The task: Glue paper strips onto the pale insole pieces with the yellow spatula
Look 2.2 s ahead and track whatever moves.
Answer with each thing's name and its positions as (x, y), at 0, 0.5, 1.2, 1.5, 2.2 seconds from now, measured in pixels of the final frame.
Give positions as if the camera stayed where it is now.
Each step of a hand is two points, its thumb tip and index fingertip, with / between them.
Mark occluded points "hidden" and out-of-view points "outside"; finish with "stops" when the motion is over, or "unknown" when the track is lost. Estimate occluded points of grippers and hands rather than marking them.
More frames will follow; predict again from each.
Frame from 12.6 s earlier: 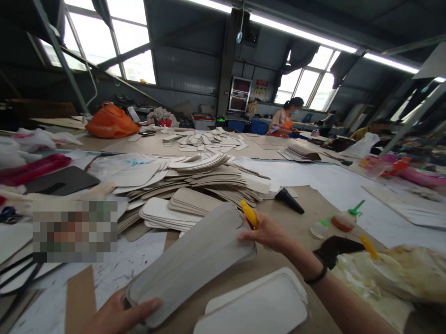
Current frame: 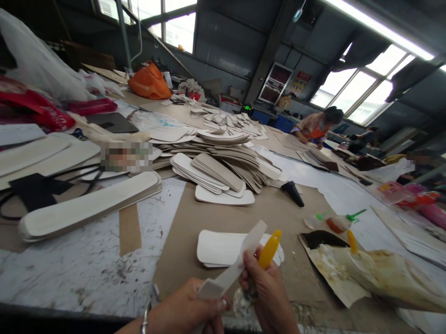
yellow glue spatula: (264, 260) (247, 259) (224, 234) (239, 238) (265, 241)
bunch of paper strips: (206, 297) (168, 274) (177, 264) (182, 259) (190, 246)
paper strip: (240, 263) (232, 281) (239, 262) (235, 251) (233, 249)
left hand: (231, 301)/(228, 312) (199, 239)/(190, 254) (207, 238)/(200, 244) (204, 240)/(201, 245) (207, 241)/(199, 250)
right hand: (245, 250)/(248, 260) (233, 278)/(245, 282) (224, 249)/(229, 250) (241, 247)/(244, 251) (268, 246)/(269, 248)

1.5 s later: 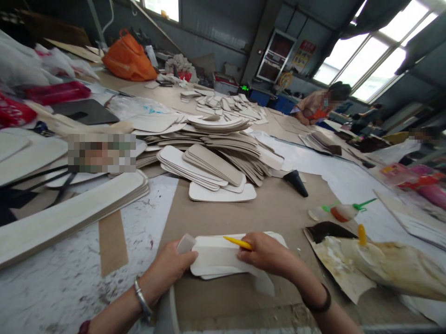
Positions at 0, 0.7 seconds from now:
yellow glue spatula: (240, 243) (270, 242)
bunch of paper strips: (174, 278) (184, 258)
right hand: (243, 255)/(247, 258) (273, 248)/(274, 249)

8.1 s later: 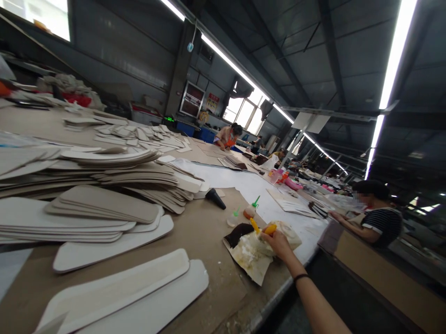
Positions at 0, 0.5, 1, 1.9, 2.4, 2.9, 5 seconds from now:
yellow glue spatula: (268, 230) (273, 234) (258, 261) (136, 330) (179, 314) (211, 294) hidden
right hand: (264, 233)/(264, 235) (269, 234)/(275, 242) (236, 268)/(240, 265) outside (155, 322)/(164, 319) (196, 292)/(202, 292) unknown

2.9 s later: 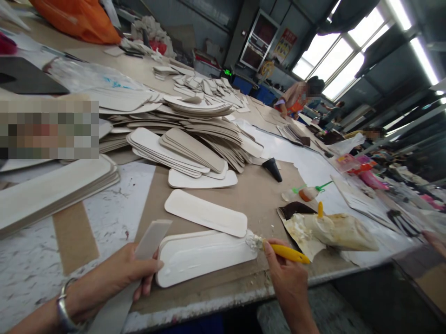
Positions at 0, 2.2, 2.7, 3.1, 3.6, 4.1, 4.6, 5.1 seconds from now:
yellow glue spatula: (280, 250) hidden (240, 258) (227, 258) (187, 237) (185, 238) (262, 239) (257, 240)
bunch of paper strips: (132, 276) hidden (170, 321) (114, 317) (118, 311) (122, 301) (134, 285) (144, 261)
paper strip: hidden hidden (204, 276) (228, 289) (224, 274) (219, 272) (212, 253) (210, 254)

